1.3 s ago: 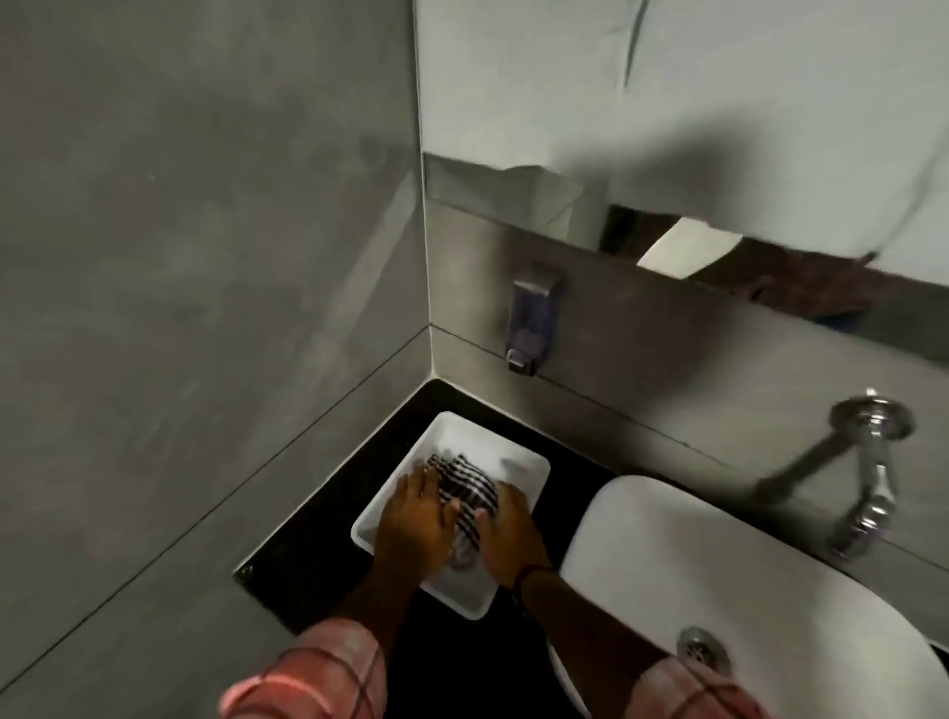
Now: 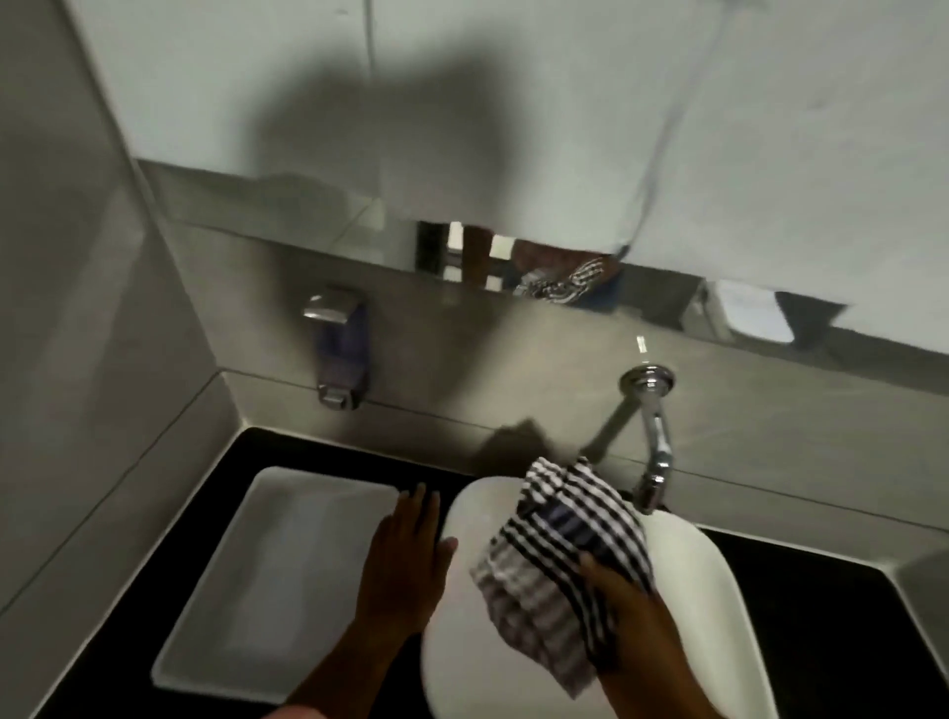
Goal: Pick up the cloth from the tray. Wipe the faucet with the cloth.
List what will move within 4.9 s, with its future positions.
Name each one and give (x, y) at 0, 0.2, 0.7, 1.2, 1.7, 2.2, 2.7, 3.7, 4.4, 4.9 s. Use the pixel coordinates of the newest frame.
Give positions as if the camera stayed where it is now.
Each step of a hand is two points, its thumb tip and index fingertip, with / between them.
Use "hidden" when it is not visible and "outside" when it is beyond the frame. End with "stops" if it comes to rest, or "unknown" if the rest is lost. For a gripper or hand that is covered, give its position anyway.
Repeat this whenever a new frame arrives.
black and white checkered cloth: (564, 566) (774, 559) (665, 373) (675, 394) (631, 417) (680, 380) (633, 396) (681, 421) (677, 381) (644, 399)
left hand: (449, 539)/(429, 494) (486, 562)/(455, 512) (488, 553)/(455, 531) (485, 549)/(457, 535) (484, 544)/(455, 538) (481, 547)/(455, 529) (477, 554)/(456, 522) (491, 541)/(485, 497) (497, 543)/(486, 490) (488, 549)/(460, 532)
right hand: (567, 573)/(561, 552) (784, 557)/(749, 530) (625, 412)/(658, 374) (644, 392)/(653, 400) (652, 371)/(629, 390) (634, 391)/(639, 390) (614, 449)/(621, 429) (705, 392)/(645, 404) (657, 385)/(641, 379) (637, 381)/(641, 407)

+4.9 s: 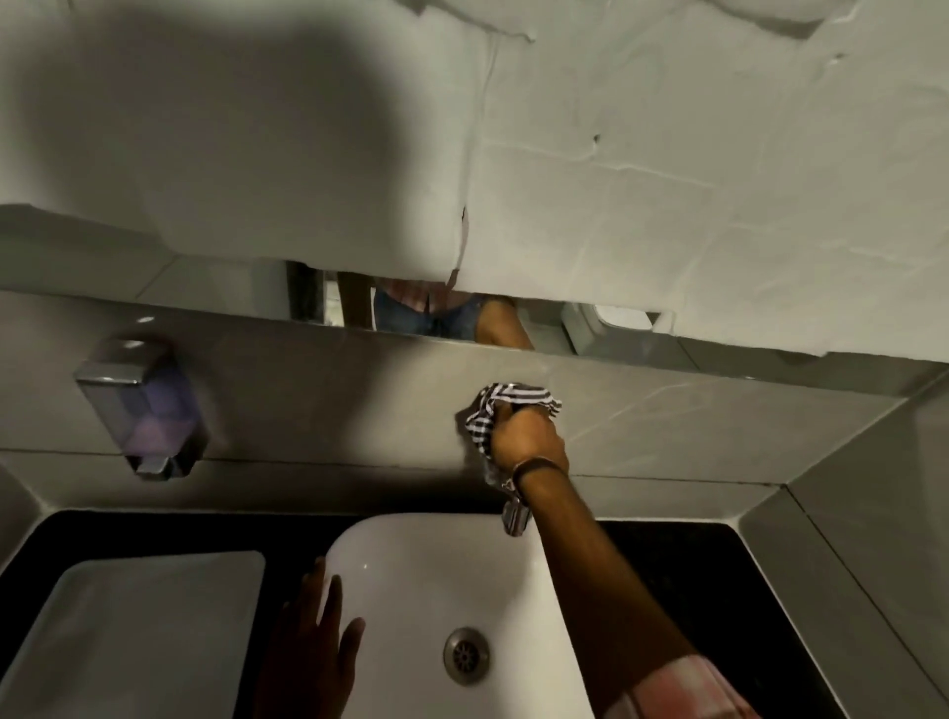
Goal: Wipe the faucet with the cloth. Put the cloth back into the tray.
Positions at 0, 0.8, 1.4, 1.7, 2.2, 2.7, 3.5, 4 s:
black and white checkered cloth: (506, 418) (504, 427) (519, 484) (515, 497) (508, 433) (497, 547) outside (123, 687)
left hand: (361, 608)/(334, 591) (359, 610)/(334, 599) (359, 606)/(333, 598) (359, 605)/(333, 597) (362, 613)/(338, 593) (339, 642)/(320, 595) outside outside/(95, 641)
right hand: (496, 402)/(506, 425) (507, 425)/(507, 443) (520, 488)/(525, 477) (515, 503)/(513, 492) (512, 417)/(513, 435) (514, 549)/(488, 552) (235, 695)/(248, 684) (167, 703)/(177, 640)

